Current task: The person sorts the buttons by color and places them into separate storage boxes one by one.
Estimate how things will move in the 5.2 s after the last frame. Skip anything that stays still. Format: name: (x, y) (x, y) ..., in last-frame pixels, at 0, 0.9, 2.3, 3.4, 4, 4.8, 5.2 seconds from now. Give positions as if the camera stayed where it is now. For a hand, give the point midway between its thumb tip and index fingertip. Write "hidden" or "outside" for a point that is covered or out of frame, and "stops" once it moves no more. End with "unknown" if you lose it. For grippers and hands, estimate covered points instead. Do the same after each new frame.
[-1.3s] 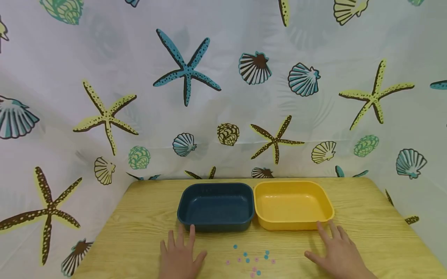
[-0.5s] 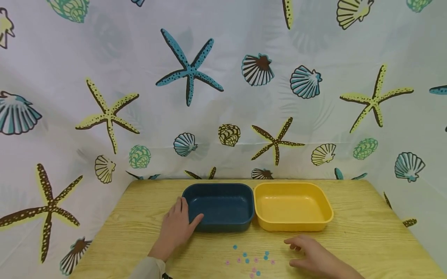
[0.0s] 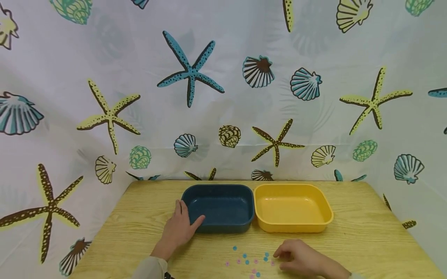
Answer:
small pink button: (272, 263) (272, 264) (273, 255) (255, 219) (245, 210) (244, 202) (244, 201)
right hand: (259, 249) (254, 252) (256, 244) (239, 211) (231, 203) (230, 196) (229, 195)

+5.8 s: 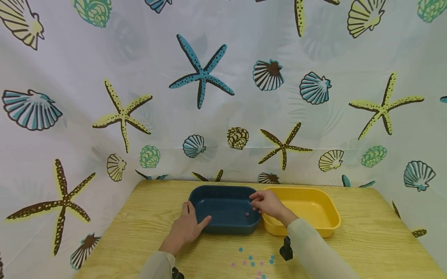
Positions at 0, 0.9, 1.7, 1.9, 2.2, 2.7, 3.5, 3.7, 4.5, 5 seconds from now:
small pink button: (262, 263) (262, 263) (262, 263) (262, 263) (262, 263) (262, 263) (261, 263) (261, 263) (264, 255) (263, 238)
right hand: (236, 195) (239, 224) (246, 249) (246, 249) (245, 250) (246, 250) (246, 251) (246, 251) (247, 244) (246, 228)

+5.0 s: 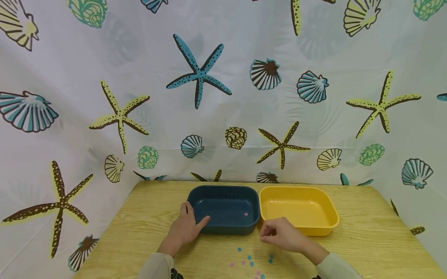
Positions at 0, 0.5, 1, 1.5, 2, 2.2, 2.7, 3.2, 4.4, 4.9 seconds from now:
small pink button: (261, 238) (257, 222) (253, 217) (251, 213) (249, 208) (250, 207) (250, 203) (249, 207) (242, 212) (242, 212)
right hand: (245, 228) (242, 213) (238, 208) (236, 205) (234, 201) (235, 200) (235, 196) (235, 195) (238, 219) (243, 246)

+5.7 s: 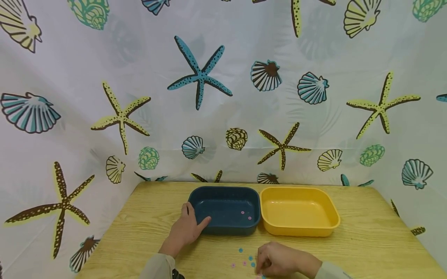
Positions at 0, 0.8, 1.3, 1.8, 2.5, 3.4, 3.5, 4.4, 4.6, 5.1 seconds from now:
small pink button: (260, 274) (260, 272) (257, 269) (259, 269) (261, 259) (260, 219) (259, 217) (256, 208) (255, 206) (253, 202)
right hand: (244, 259) (245, 257) (242, 256) (244, 256) (247, 247) (245, 211) (243, 209) (241, 200) (240, 199) (238, 195)

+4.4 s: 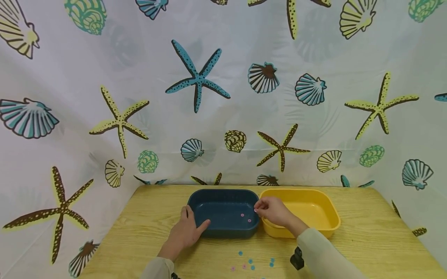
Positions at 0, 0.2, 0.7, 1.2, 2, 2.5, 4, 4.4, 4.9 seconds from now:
small pink button: (256, 210) (255, 209) (252, 204) (252, 201) (251, 212) stops
right hand: (241, 203) (239, 201) (238, 197) (237, 194) (237, 195) (235, 206) (238, 266) stops

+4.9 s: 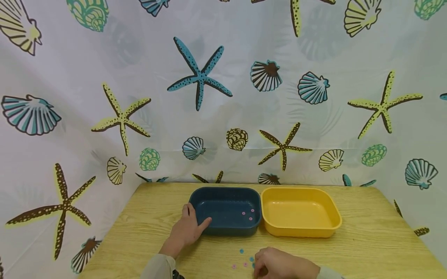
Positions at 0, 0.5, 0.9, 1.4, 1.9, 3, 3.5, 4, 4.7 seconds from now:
small pink button: hidden hidden (256, 278) (256, 270) (254, 253) (251, 219) (248, 215) (247, 210) (246, 207)
right hand: (239, 266) (240, 265) (240, 265) (241, 258) (239, 241) (236, 212) (234, 207) (232, 203) (231, 200)

